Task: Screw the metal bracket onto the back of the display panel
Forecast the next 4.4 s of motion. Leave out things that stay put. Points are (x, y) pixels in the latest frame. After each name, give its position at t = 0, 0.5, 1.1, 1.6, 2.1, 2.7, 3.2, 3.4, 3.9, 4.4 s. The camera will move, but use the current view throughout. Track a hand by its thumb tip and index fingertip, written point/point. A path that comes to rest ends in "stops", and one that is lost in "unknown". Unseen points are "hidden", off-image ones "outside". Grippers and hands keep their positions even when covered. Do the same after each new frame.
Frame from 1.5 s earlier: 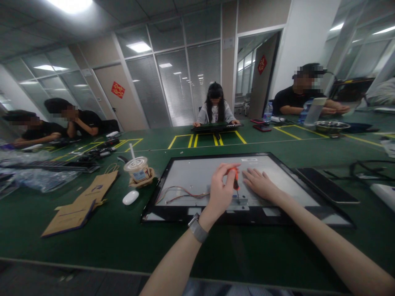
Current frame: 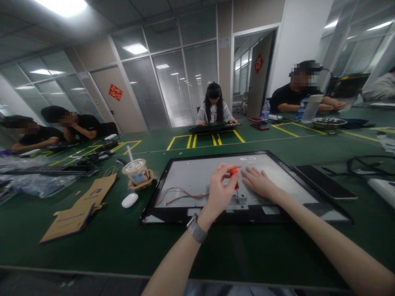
left hand: (238, 173)/(241, 168) (236, 172)/(241, 167) (236, 172)/(241, 168) (235, 172)/(242, 166) (234, 172)/(240, 166) (230, 170)/(238, 164) (232, 171)/(237, 162) (238, 174)/(241, 168) stops

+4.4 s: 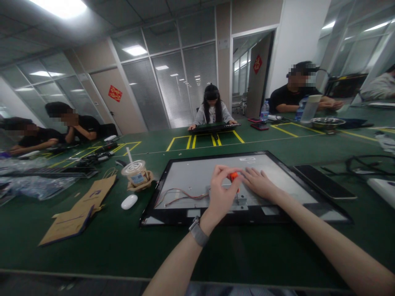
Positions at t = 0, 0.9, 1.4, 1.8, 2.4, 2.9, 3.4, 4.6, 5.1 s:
orange and black screwdriver: (236, 186) (236, 184) (236, 185) (219, 176) (215, 176) (216, 177) (218, 178) (214, 180) (214, 177)
left hand: (240, 175)/(241, 171) (235, 174)/(240, 169) (241, 177)/(243, 169) (217, 162)/(213, 155) (220, 168)/(217, 166) (221, 168)/(217, 166) (221, 171)/(225, 170) (217, 167)/(222, 173) (209, 167)/(216, 164)

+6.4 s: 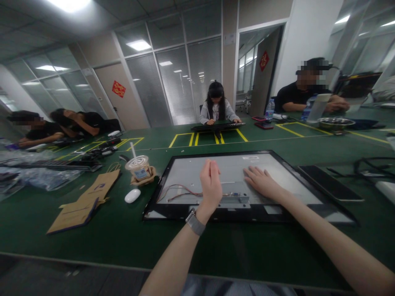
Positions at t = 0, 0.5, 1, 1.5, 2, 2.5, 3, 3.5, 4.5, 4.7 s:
orange and black screwdriver: (214, 177) (213, 177) (217, 178) (220, 178) (222, 178) (222, 179) (219, 176) (216, 176) (222, 178) (228, 176)

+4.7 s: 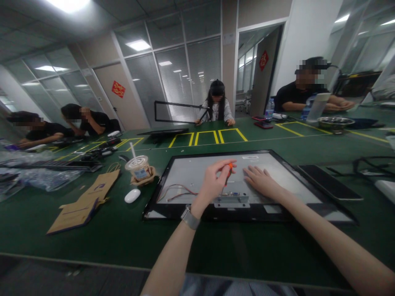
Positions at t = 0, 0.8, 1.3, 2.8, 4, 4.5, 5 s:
orange and black screwdriver: (227, 176) (222, 179) stops

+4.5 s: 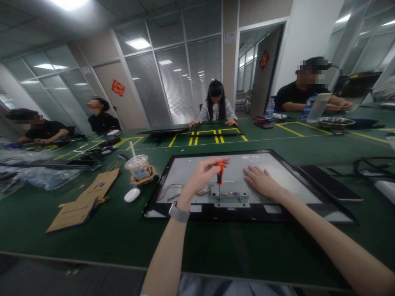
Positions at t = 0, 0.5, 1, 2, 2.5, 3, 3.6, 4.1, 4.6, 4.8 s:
left hand: (222, 167)/(231, 161) (228, 172)/(233, 165) (224, 169)/(230, 160) (226, 167)/(229, 165) (225, 165)/(229, 163) (226, 165)/(229, 163) (225, 165)/(232, 161) (225, 165)/(232, 160) (230, 169)/(235, 160) (228, 170)/(235, 159)

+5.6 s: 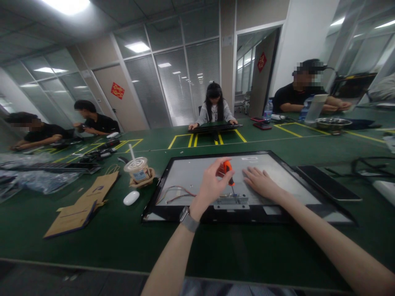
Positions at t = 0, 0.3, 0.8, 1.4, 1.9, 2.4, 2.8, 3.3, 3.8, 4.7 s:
orange and black screwdriver: (231, 179) (234, 181) (238, 183) (240, 185) (237, 184) stops
left hand: (233, 171)/(232, 160) (238, 173)/(236, 162) (242, 179)/(243, 166) (241, 173)/(252, 171) (236, 171)/(247, 167) (245, 178)/(248, 173) (244, 177)/(248, 171) (244, 177)/(246, 172) (239, 172)/(245, 170) (236, 169)/(244, 167)

